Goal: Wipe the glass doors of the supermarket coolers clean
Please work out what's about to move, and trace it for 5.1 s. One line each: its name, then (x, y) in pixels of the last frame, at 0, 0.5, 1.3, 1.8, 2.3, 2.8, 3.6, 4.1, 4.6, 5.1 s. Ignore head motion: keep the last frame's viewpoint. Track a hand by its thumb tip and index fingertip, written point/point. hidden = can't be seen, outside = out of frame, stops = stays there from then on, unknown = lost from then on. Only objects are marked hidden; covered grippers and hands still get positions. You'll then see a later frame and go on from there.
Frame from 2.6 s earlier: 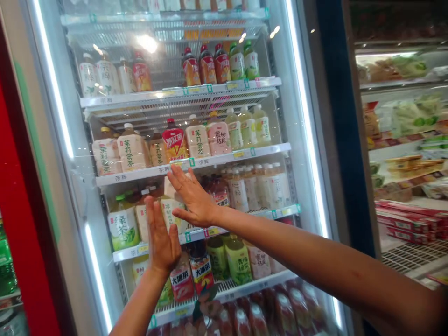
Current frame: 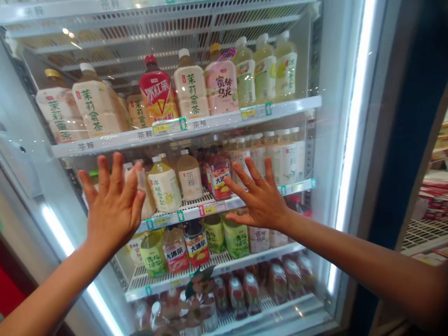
white wipe: (138, 175) (149, 214) (188, 179) (196, 164) (214, 165) (213, 155) (221, 143) (264, 121) (277, 105) (263, 140)
left hand: (151, 206)/(150, 180) (156, 229)/(153, 205) (191, 207)/(198, 180) (195, 186)/(206, 154) (202, 162)/(217, 127) (204, 164)/(223, 134) (215, 151)/(231, 121) (260, 137)/(275, 112) (270, 138)/(288, 112) (251, 148)/(268, 122)
right hand: (224, 218)/(224, 180) (225, 219)/(227, 181) (227, 218)/(231, 179) (228, 216)/(231, 176) (228, 216)/(235, 171) (229, 214)/(232, 175) (231, 212)/(230, 174) (303, 145)/(340, 93) (304, 144)/(346, 90) (302, 146)/(340, 94)

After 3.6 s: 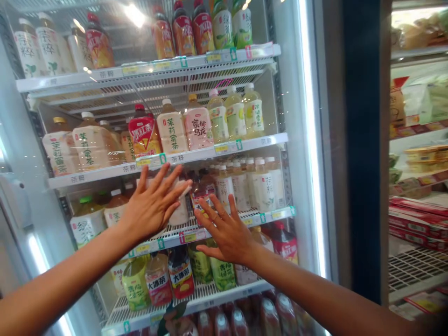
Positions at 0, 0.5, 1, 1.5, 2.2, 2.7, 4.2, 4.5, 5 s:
white wipe: (182, 189) (218, 169) (229, 157) (219, 185) (106, 152) (83, 182) (127, 210) (153, 225) (165, 229)
left hand: (177, 194)/(189, 171) (215, 183)/(227, 163) (226, 183)/(239, 163) (210, 191)/(222, 171) (123, 181)/(119, 154) (88, 193)/(84, 166) (139, 237)/(137, 214) (156, 239)/(159, 217) (169, 250)/(175, 230)
right hand: (196, 248)/(193, 213) (257, 187)/(272, 152) (259, 187)/(277, 151) (258, 188)/(274, 153) (253, 190)/(264, 156) (190, 189)/(180, 155) (190, 191)/(186, 156) (192, 190)/(188, 154) (204, 254)/(208, 226)

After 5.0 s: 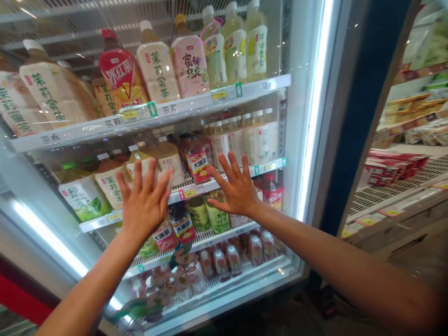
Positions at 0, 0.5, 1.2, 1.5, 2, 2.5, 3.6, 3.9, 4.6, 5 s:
white wipe: (165, 178) (155, 148) (190, 185) (186, 187) (143, 187) (141, 196) (176, 161) (175, 177) (131, 196) (96, 183)
left hand: (172, 198)/(176, 175) (166, 178)/(170, 151) (187, 192)/(199, 170) (185, 191)/(194, 168) (145, 193)/(141, 168) (144, 200)/(139, 177) (180, 183)/(184, 157) (179, 194)/(184, 171) (139, 205)/(130, 181) (112, 200)/(94, 174)

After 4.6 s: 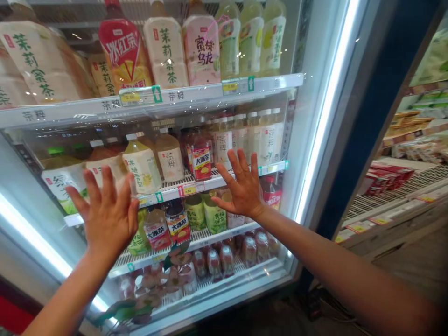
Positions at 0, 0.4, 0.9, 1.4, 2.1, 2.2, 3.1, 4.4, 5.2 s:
white wipe: (127, 188) (87, 170) (147, 179) (200, 153) (256, 28) (265, 39) (186, 78) (55, 62) outside
left hand: (136, 199)/(129, 170) (105, 191)/(86, 158) (153, 197)/(150, 169) (196, 163)/(209, 130) (258, 80)/(273, 45) (260, 79)/(277, 41) (180, 97)/(193, 53) (68, 91)/(49, 29) (42, 61)/(17, 2)

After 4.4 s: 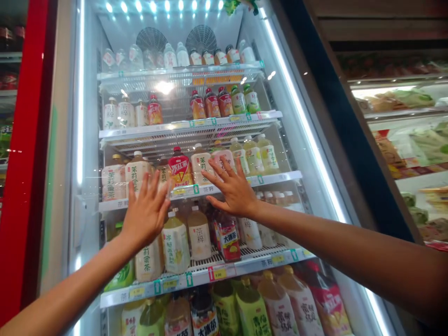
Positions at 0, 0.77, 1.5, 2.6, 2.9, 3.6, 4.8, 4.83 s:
white wipe: (165, 189) (154, 171) (210, 250) (184, 211) (200, 260) (191, 290) (254, 285) (254, 264)
left hand: (166, 200)/(168, 178) (159, 188)/(158, 168) (205, 257)/(217, 236) (188, 232)/(192, 207) (200, 275)/(208, 250) (193, 305)/(195, 279) (259, 308)/(268, 281) (261, 293)/(268, 266)
right hand: (206, 197)/(201, 171) (207, 198)/(202, 172) (210, 199)/(204, 173) (216, 215)/(211, 186) (223, 260)/(225, 229) (229, 290)/(231, 259) (295, 304)/(284, 278) (300, 298)/(290, 273)

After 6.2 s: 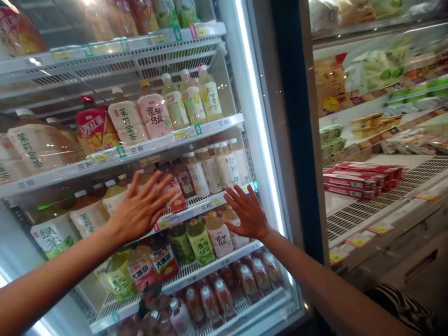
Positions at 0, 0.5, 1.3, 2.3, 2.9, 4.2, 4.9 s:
white wipe: (170, 194) (100, 211) (85, 302) (59, 235) (24, 144) (154, 149) (158, 121)
left hand: (168, 219)/(181, 201) (114, 236)/(110, 216) (98, 307)/(86, 293) (37, 227)/(5, 206) (40, 236)/(4, 218) (138, 184)/(122, 154) (142, 189)/(120, 161)
right hand: (224, 218)/(225, 195) (166, 240)/(151, 217) (115, 250)/(93, 232) (102, 259)/(57, 242) (67, 218)/(31, 172) (166, 202)/(153, 157) (165, 184)/(155, 141)

